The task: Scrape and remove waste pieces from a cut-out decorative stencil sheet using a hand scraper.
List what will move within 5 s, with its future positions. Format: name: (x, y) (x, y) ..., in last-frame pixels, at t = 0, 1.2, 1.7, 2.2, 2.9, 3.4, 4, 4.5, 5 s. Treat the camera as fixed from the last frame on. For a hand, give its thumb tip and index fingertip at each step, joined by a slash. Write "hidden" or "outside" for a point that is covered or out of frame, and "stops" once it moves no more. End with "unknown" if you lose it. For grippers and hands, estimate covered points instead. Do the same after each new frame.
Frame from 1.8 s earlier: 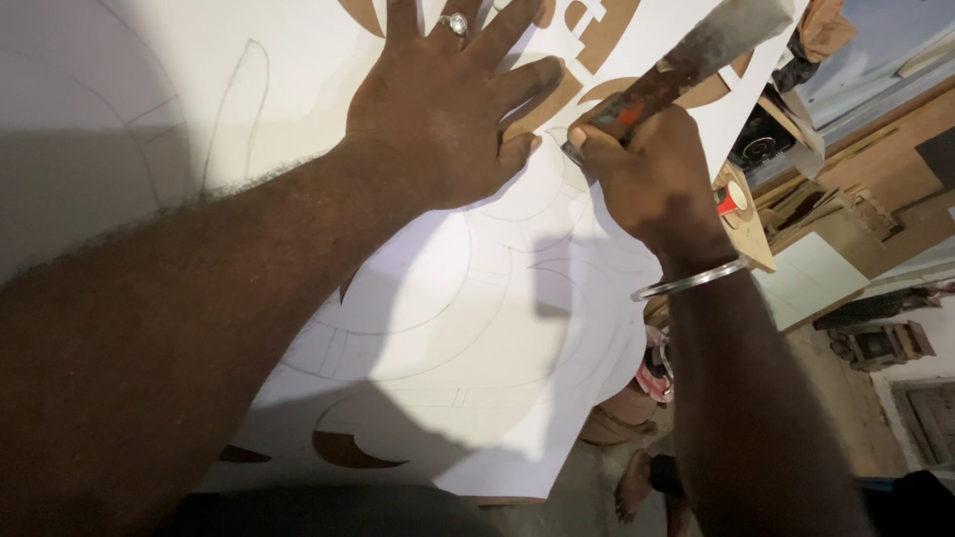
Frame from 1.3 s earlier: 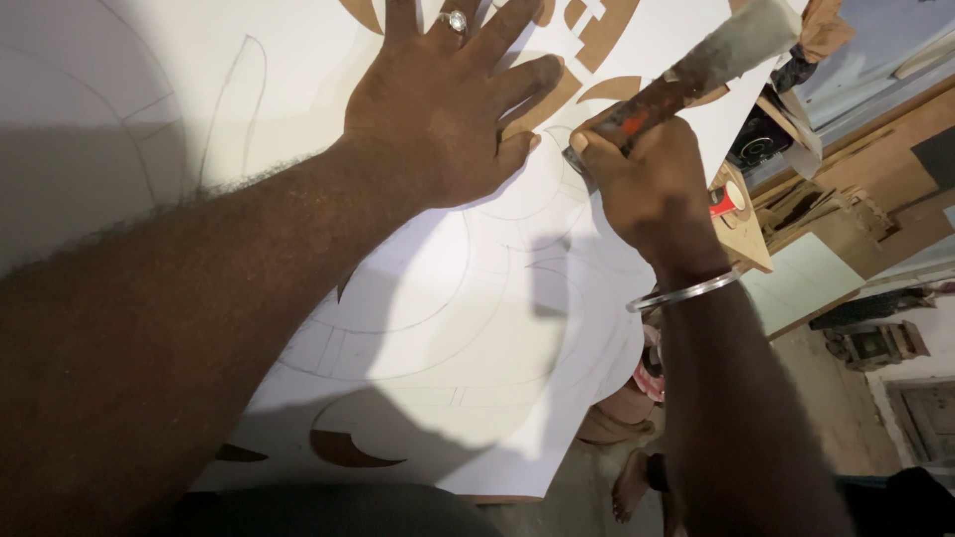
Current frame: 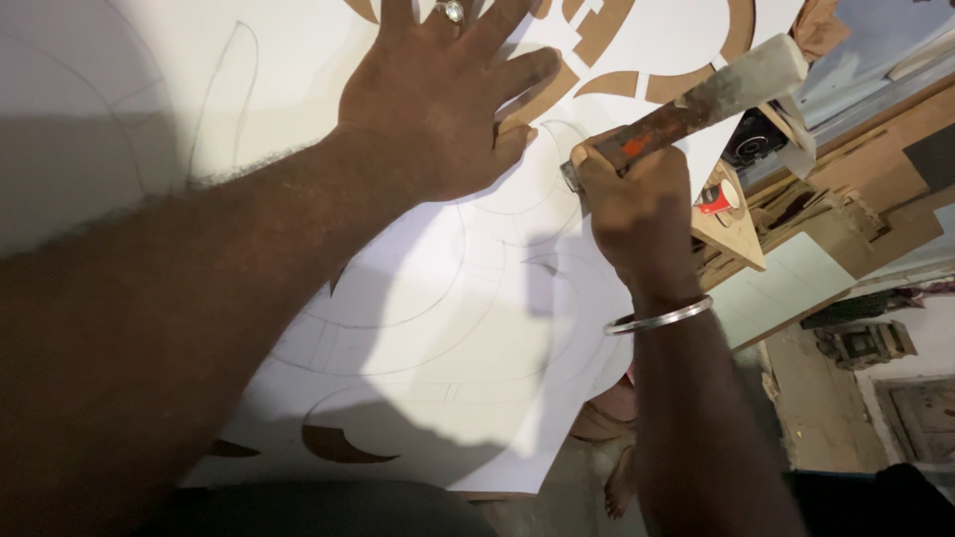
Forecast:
long flat metal cutting blade: (686, 115) (687, 141) (680, 60) (638, 62) (619, 69) (617, 67) (615, 65) (625, 60) (633, 63)
left hand: (517, 132)/(536, 51) (522, 132)/(542, 52) (524, 133)/(547, 48) (525, 128)/(542, 45) (537, 125)/(547, 55) (536, 119)/(545, 56) (528, 127)/(545, 44) stops
right hand: (577, 157)/(581, 161) (582, 172)/(582, 174) (579, 109)/(582, 109) (565, 111)/(570, 98) (562, 108)/(561, 96) (565, 102)/(567, 100) (567, 101)/(570, 97) (574, 106)/(585, 100) (577, 100)/(582, 103)

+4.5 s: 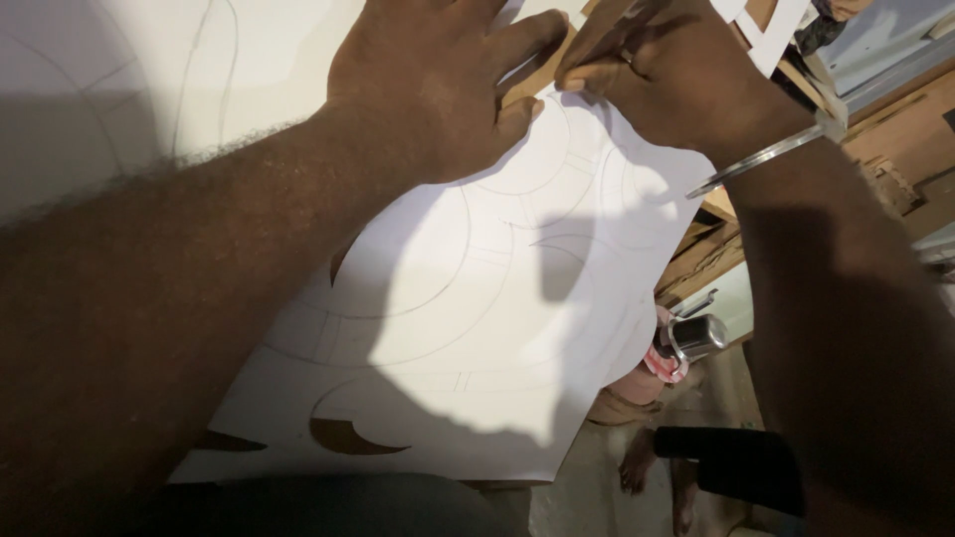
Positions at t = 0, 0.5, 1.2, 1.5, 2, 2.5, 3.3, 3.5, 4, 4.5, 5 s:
long flat metal cutting blade: (627, 28) (635, 30) (636, 30) (642, 27) (645, 24) (649, 25) (655, 28) (658, 29) (664, 30) (670, 32) (678, 35)
right hand: (574, 80)/(586, 74) (576, 73)/(582, 77) (576, 77)/(587, 79) (575, 76)/(589, 67) (578, 74)/(601, 71) (582, 77)/(597, 78) (579, 79)/(586, 72) (586, 85)/(591, 79) (581, 86)/(592, 80) (588, 85)/(593, 79) (598, 87)/(607, 95)

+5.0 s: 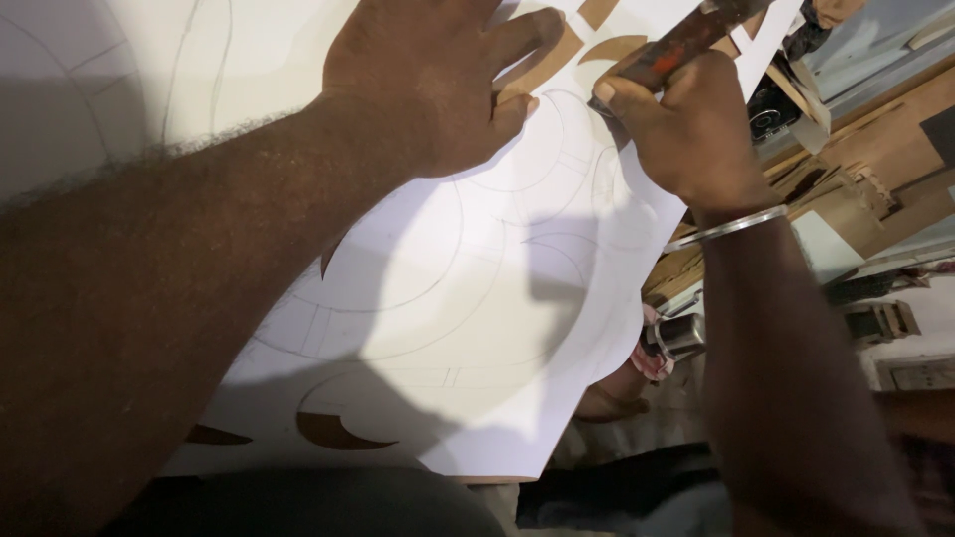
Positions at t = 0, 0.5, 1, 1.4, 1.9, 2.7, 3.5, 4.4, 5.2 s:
long flat metal cutting blade: (688, 37) (699, 43) (705, 50) (711, 57) (718, 67) (715, 82) (708, 98) (706, 122) (694, 80)
left hand: (521, 97)/(536, 11) (521, 100)/(537, 12) (521, 100)/(536, 13) (520, 102)/(534, 14) (518, 103)/(530, 18) (513, 103)/(523, 19) (506, 103)/(519, 23) (506, 103)/(519, 20) (523, 100)/(537, 20)
right hand: (606, 85)/(614, 95) (609, 92)/(612, 114) (610, 94)/(609, 103) (610, 106)/(608, 123) (610, 115)/(610, 147) (604, 123)/(605, 167) (597, 141)/(604, 164) (605, 152)/(607, 169) (580, 125)/(576, 132)

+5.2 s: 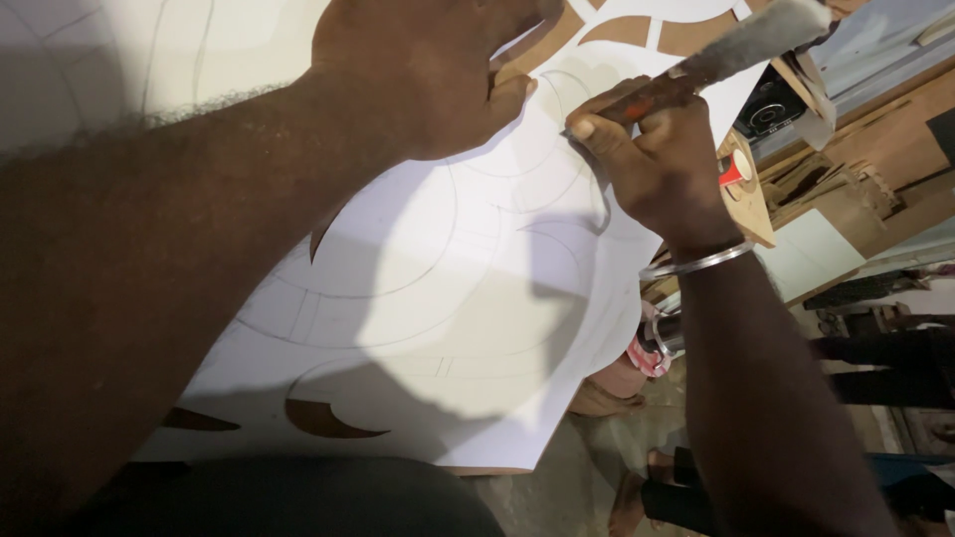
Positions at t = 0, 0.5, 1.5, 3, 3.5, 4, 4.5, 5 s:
long flat metal cutting blade: (695, 73) (691, 66) (666, 64) (672, 96) (679, 149) (716, 156) (719, 181) (725, 212)
left hand: (520, 93)/(535, 10) (520, 91)/(533, 9) (519, 91)/(534, 17) (515, 92)/(525, 17) (514, 89)/(531, 13) (506, 98)/(522, 14) (521, 120)/(553, 43) (568, 160)/(580, 144)
right hand: (578, 118)/(574, 126) (578, 118)/(591, 147) (577, 122)/(578, 137) (588, 142)/(593, 143) (590, 150)/(596, 148) (612, 152)/(602, 178) (632, 158)/(615, 156) (649, 171)/(637, 154)

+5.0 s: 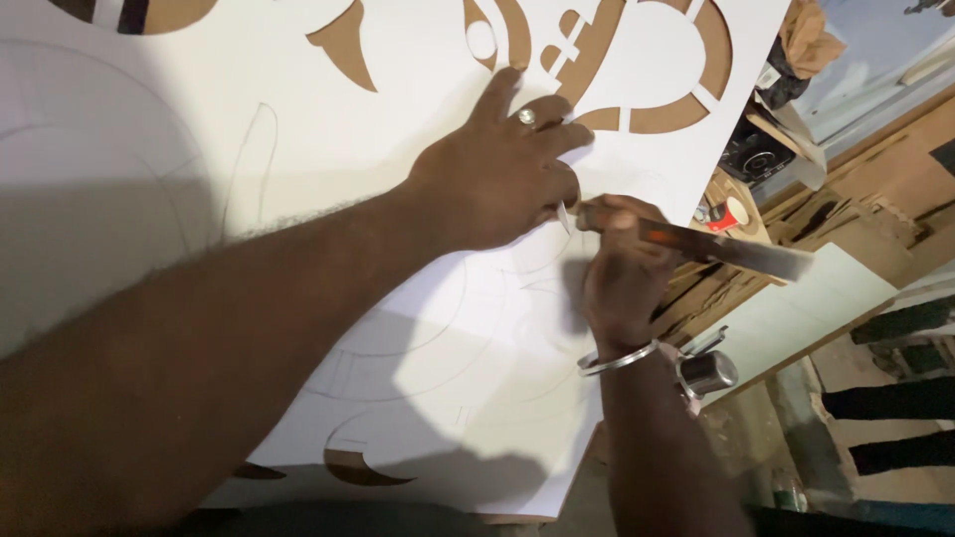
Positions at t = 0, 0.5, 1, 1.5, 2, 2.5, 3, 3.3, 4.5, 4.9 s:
long flat metal cutting blade: (694, 243) (696, 258) (678, 240) (657, 215) (651, 182) (649, 185) (649, 195) (685, 265) stops
small curved white cut-out scrap: (564, 213) (567, 209) (574, 193) (563, 185) (563, 185) (562, 182) (562, 184) (566, 192) (554, 161) hidden
left hand: (545, 214)/(554, 198) (544, 209)/(567, 209) (559, 196)/(573, 177) (552, 192)/(562, 180) (546, 184)/(558, 181) (549, 188)/(560, 179) (548, 191)/(560, 181) (555, 210)/(559, 185) (533, 174)/(542, 153) (528, 189)/(525, 186)
right hand: (620, 215)/(608, 201) (654, 236)/(629, 214) (598, 216)/(582, 220) (578, 205)/(557, 233) (564, 199)/(558, 228) (565, 199)/(556, 229) (564, 203)/(554, 224) (626, 232)/(624, 222) (641, 236)/(621, 222) (642, 236)/(624, 224)

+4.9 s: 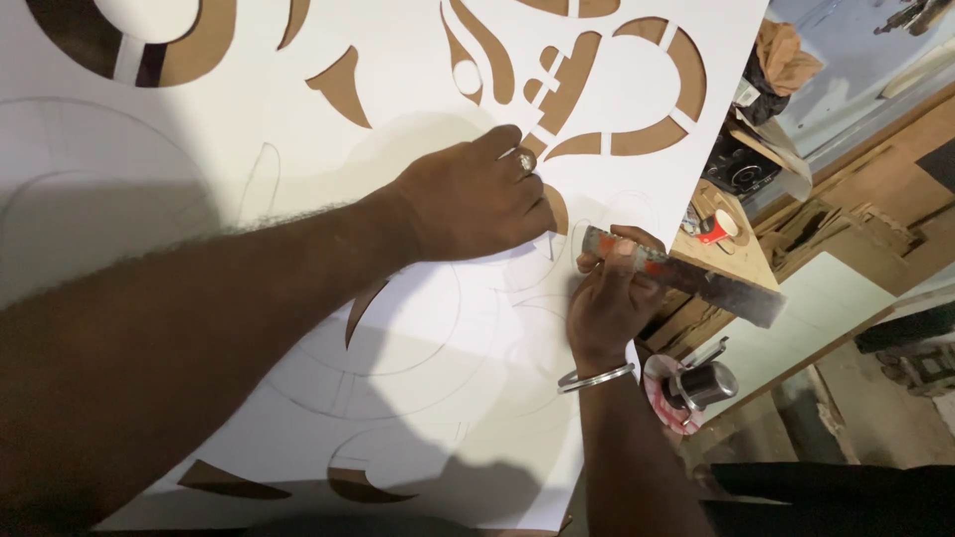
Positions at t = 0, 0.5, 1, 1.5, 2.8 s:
long flat metal cutting blade: (682, 274) (685, 279) (674, 278) (676, 275) (754, 361)
left hand: (515, 205)/(511, 202) (475, 155)/(487, 132) (439, 185)/(455, 131) (494, 246)/(509, 182) (467, 249)/(496, 195)
right hand: (633, 245)/(616, 233) (634, 248)/(618, 236) (621, 249)/(609, 237) (627, 246)/(615, 234) (680, 353)/(667, 347)

